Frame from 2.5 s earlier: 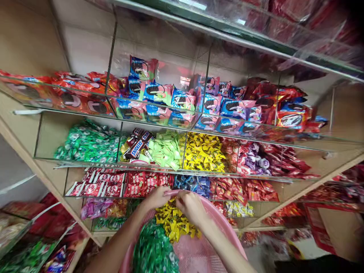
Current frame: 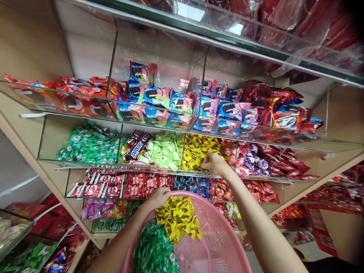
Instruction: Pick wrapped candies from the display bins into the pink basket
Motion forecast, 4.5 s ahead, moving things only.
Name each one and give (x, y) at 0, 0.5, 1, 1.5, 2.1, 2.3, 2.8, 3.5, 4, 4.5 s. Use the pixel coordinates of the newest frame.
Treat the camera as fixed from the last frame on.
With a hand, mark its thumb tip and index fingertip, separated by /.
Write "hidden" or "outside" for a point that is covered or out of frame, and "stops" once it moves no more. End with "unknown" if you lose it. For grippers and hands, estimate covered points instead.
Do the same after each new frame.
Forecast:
yellow wrapped candy: hidden hidden hidden hidden hidden hidden (198, 163) (179, 199) (175, 203) hidden
right hand: (204, 166)/(205, 164) (179, 222)/(176, 217) (170, 224)/(169, 221) (170, 218)/(169, 222) (173, 203)/(175, 205) (198, 169)/(197, 171) (199, 166)/(198, 164) (184, 196)/(183, 200) (178, 205)/(177, 209) (177, 207)/(176, 212)

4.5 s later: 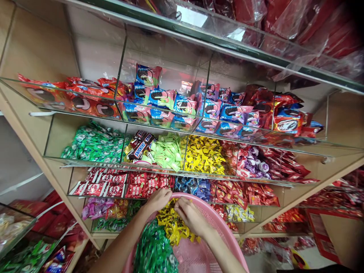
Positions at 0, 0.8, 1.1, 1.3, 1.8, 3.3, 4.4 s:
right hand: (178, 207)/(178, 212) (174, 209)/(172, 211) (175, 205)/(171, 201) (189, 185)/(186, 182) (198, 162)/(197, 161) (177, 200)/(176, 201) (212, 159)/(209, 159)

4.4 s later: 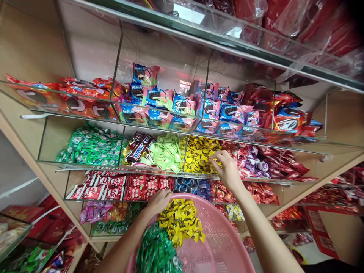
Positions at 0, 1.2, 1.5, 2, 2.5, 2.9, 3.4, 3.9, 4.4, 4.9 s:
yellow wrapped candy: (212, 159) (197, 213) hidden hidden hidden hidden hidden hidden hidden hidden
yellow wrapped candy: hidden hidden hidden hidden (214, 165) (218, 167) (198, 210) (196, 212) hidden hidden
right hand: (212, 160)/(209, 160) (202, 212)/(199, 215) (201, 213)/(197, 208) (215, 173)/(212, 174) (219, 171)/(213, 170) (217, 168)/(218, 166) (198, 214)/(201, 215) (199, 213)/(200, 214) (199, 213)/(197, 207) (209, 179)/(209, 183)

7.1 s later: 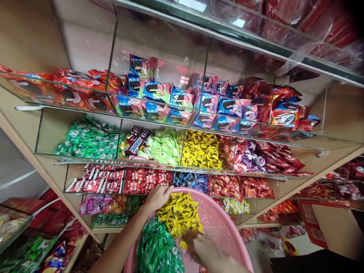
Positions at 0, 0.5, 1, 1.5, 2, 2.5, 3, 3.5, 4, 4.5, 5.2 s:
yellow wrapped candy: hidden hidden hidden (216, 157) (215, 158) (218, 157) (186, 225) hidden hidden hidden hidden
right hand: (194, 252)/(188, 246) (194, 256)/(187, 250) (194, 242)/(191, 246) (216, 157)/(216, 157) (214, 156)/(216, 158) (218, 158)/(217, 159) (190, 226)/(190, 231) (187, 226)/(188, 229) (195, 235)/(190, 233) (194, 240)/(184, 236) (189, 237)/(181, 232)

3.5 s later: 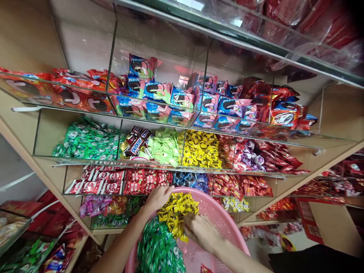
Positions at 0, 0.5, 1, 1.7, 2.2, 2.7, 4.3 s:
pink plastic basket: (189, 238) (189, 239) (189, 239) (189, 238) (188, 236) (188, 239) (179, 244)
left hand: (173, 187)/(169, 197) (173, 187)/(169, 197) (173, 187)/(169, 197) (173, 188)/(169, 197) (173, 188)/(169, 198) (174, 187)/(167, 197) (182, 190)/(176, 196)
right hand: (189, 225)/(189, 229) (196, 234)/(191, 232) (195, 239)/(185, 236) (190, 236)/(182, 231) (205, 223)/(205, 226) (239, 250)/(234, 230) (234, 243)/(228, 235)

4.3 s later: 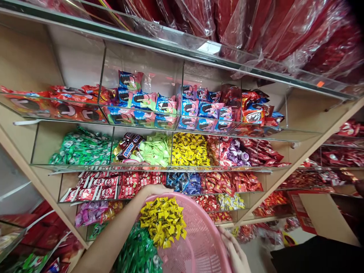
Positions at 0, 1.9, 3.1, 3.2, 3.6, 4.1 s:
right hand: (223, 235)/(219, 229) (188, 203)/(183, 204) (185, 209)/(179, 212) (184, 211)/(179, 212) (184, 212)/(176, 212) (199, 157)/(197, 155)

